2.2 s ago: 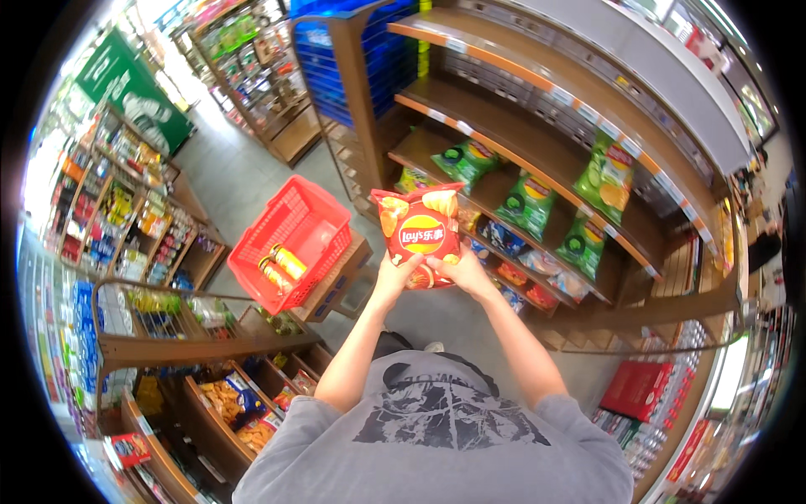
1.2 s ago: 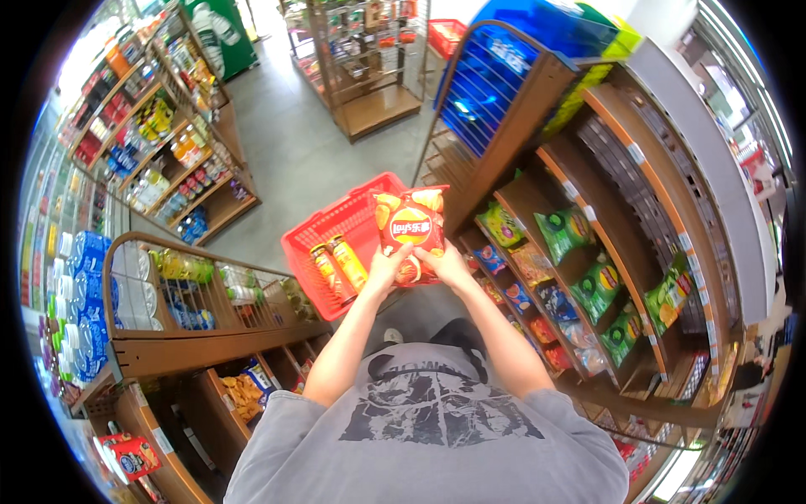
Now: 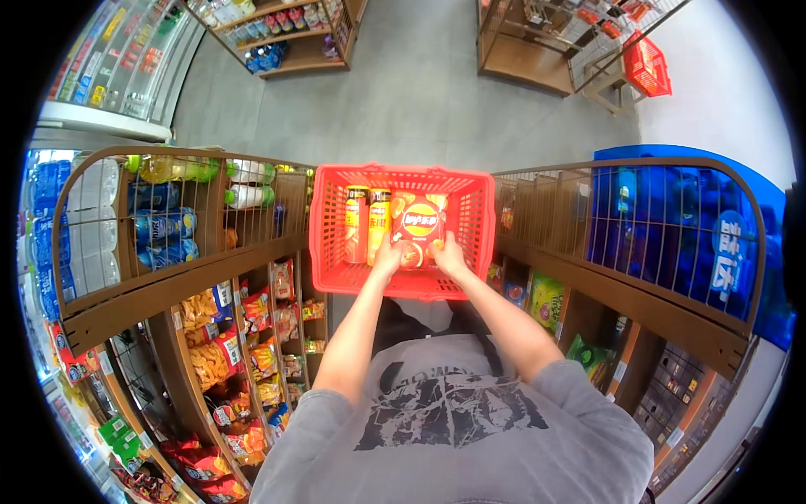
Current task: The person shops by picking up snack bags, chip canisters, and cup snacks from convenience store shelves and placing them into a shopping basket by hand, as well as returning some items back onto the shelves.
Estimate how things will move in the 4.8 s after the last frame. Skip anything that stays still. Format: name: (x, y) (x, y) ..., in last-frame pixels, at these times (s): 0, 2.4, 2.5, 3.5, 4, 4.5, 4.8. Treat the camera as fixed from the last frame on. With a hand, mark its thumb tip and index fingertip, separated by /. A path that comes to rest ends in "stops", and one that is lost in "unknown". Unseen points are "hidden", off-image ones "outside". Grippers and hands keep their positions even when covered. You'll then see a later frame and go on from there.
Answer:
light green cucumber Lay's bag: (585, 485) (585, 485) (585, 485) (586, 478) (562, 496) (513, 471) (492, 428)
left hand: (402, 241)/(396, 231) (560, 486)/(567, 478) (561, 487)/(570, 478) (586, 474)/(595, 459) (551, 499)/(570, 474) (492, 472)/(507, 454) (468, 433)/(474, 409)
right hand: (430, 244)/(444, 233) outside outside (576, 484)/(579, 483) (541, 502)/(553, 494) (489, 475)/(501, 467) (467, 434)/(481, 427)

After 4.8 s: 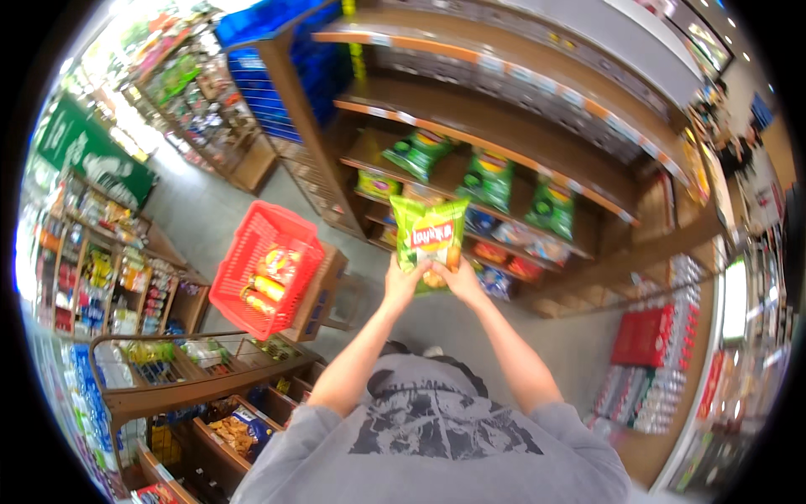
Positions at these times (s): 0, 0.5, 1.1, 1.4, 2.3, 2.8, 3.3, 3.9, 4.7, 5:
light green cucumber Lay's bag: (429, 237) (319, 246) (265, 258) (265, 253) (280, 252) (274, 248) stops
left hand: (425, 263)/(407, 253) (326, 264)/(314, 262) (273, 268)/(269, 272) (276, 261)/(273, 269) (281, 275)/(282, 273) (282, 261)/(285, 256) (331, 243)/(329, 242) (393, 214)/(392, 214) (403, 142)/(395, 137) (412, 145)/(403, 149)
right hand: (431, 265)/(437, 251) (333, 265)/(340, 252) (279, 268)/(286, 258) (280, 260)/(290, 248) (289, 266)/(293, 263) (302, 248)/(300, 248) (382, 239)/(376, 237) (457, 222)/(451, 218) (432, 158)/(439, 158) (425, 161)/(431, 170)

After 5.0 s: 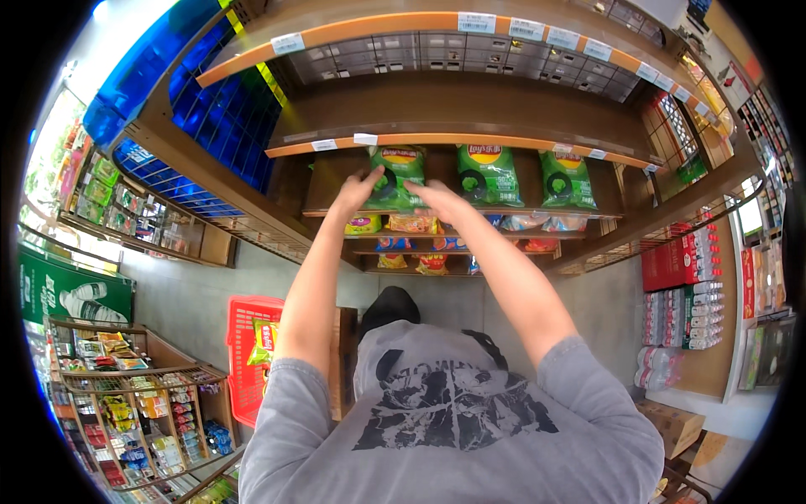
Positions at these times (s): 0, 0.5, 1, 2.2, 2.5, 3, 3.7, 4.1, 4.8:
dark green seaweed Lay's bag: (397, 176) (431, 226) (418, 306) (281, 369) (265, 385) (277, 393) (286, 388) stops
left hand: (382, 166)/(372, 172) (435, 247)/(409, 231) (434, 330)/(400, 308) (298, 380)/(284, 372) (280, 392)/(272, 388) (286, 392)/(286, 397) (296, 395)/(286, 400) (289, 371)/(282, 363) (403, 327)/(404, 325)
right hand: (406, 181)/(414, 186) (448, 259)/(456, 233) (442, 334)/(434, 295) (309, 379)/(301, 352) (291, 391)/(282, 373) (293, 391)/(292, 377) (303, 375)/(298, 356) (299, 362)/(296, 355) (465, 307)/(457, 298)

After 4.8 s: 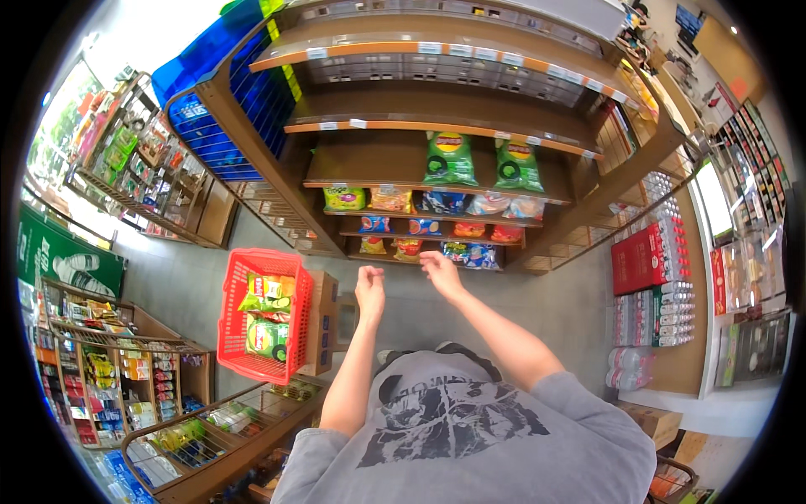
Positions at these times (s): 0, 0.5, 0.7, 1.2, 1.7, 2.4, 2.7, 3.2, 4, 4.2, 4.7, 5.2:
dark green seaweed Lay's bag: (450, 159) (450, 159) (450, 159) (450, 159) (452, 163) (442, 232) (424, 254) (342, 279) (256, 322) (254, 326) (263, 343) (260, 343)
left hand: (375, 274)/(376, 272) (421, 238)/(425, 239) (419, 209)/(419, 208) (422, 167)/(413, 161) (440, 164)/(432, 164) (444, 252)/(427, 241) (429, 276)/(417, 264) (353, 298)/(338, 291) (273, 329)/(268, 332) (269, 331)/(269, 340) (284, 356)/(265, 369) (283, 357)/(270, 360)
right hand: (426, 262)/(420, 255) (489, 234)/(484, 228) (490, 217)/(486, 212) (475, 172)/(480, 165) (461, 170)/(469, 167) (453, 253)/(452, 235) (434, 275)/(435, 254) (356, 294)/(355, 278) (276, 325)/(273, 310) (273, 329)/(271, 316) (293, 338)/(285, 325) (288, 333)/(277, 319)

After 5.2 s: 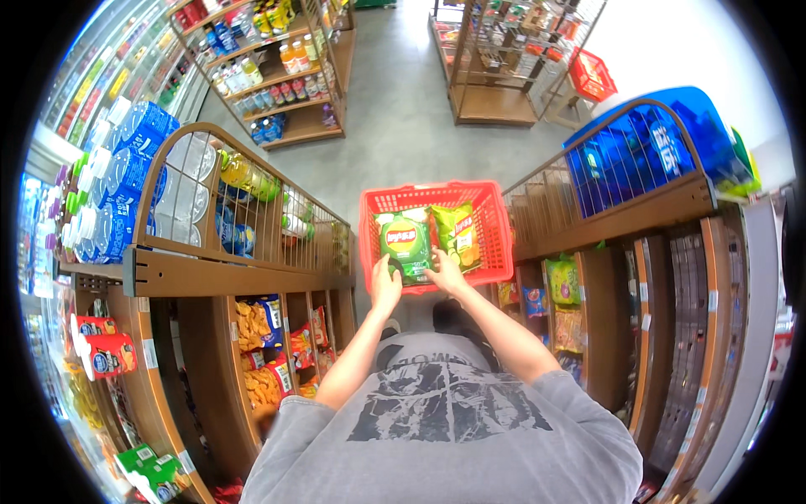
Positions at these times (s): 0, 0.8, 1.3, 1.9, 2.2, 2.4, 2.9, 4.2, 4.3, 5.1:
dark green seaweed Lay's bag: (604, 432) (604, 432) (604, 432) (604, 432) (604, 432) (602, 431) (590, 449) (532, 375) (530, 370) (483, 264)
left hand: (397, 272)/(386, 254) (467, 313)/(474, 300) (508, 410)/(516, 403) (587, 426)/(593, 419) (599, 416)/(604, 404) (601, 416)/(602, 405) (588, 446)/(581, 436) (513, 385)/(511, 357) (511, 381)/(508, 353) (475, 290)/(461, 269)
right hand: (424, 271)/(433, 250) (506, 356)/(517, 348) (534, 443)/(542, 440) (572, 466)/(577, 463) (597, 451)/(597, 453) (599, 440)/(598, 445) (578, 458)/(583, 460) (526, 385)/(537, 374) (524, 380)/(534, 369) (484, 283)/(497, 271)

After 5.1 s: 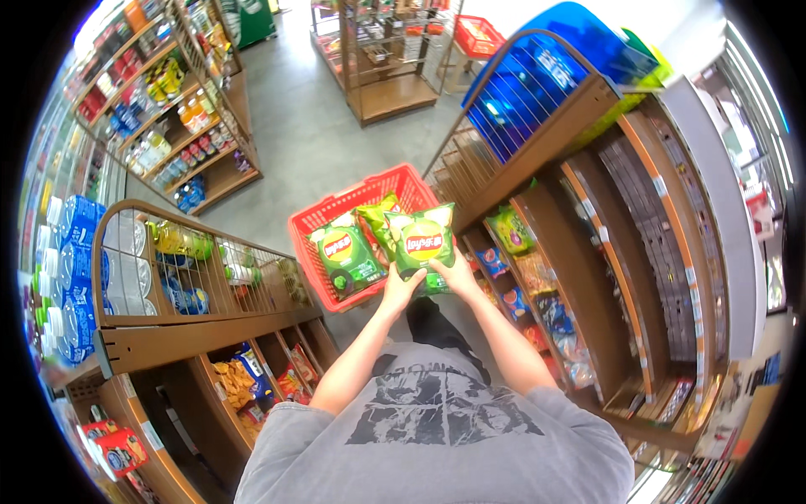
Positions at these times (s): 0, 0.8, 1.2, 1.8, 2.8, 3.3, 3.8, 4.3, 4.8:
dark green seaweed Lay's bag: (422, 244) (395, 232) (390, 225) (399, 220) (409, 239) stops
left hand: (424, 271)/(405, 258) (400, 251)/(372, 252) (406, 246)/(376, 248) (396, 261)/(391, 260) outside outside (128, 495)/(122, 470) (125, 481)/(120, 455) outside/(143, 491)
right hand: (430, 262)/(439, 247) (401, 246)/(410, 239) (404, 235)/(409, 219) (402, 238)/(402, 210) (289, 408)/(265, 398) (168, 467)/(146, 452) (98, 422)/(90, 406) (114, 439)/(97, 418) (145, 435)/(121, 418)

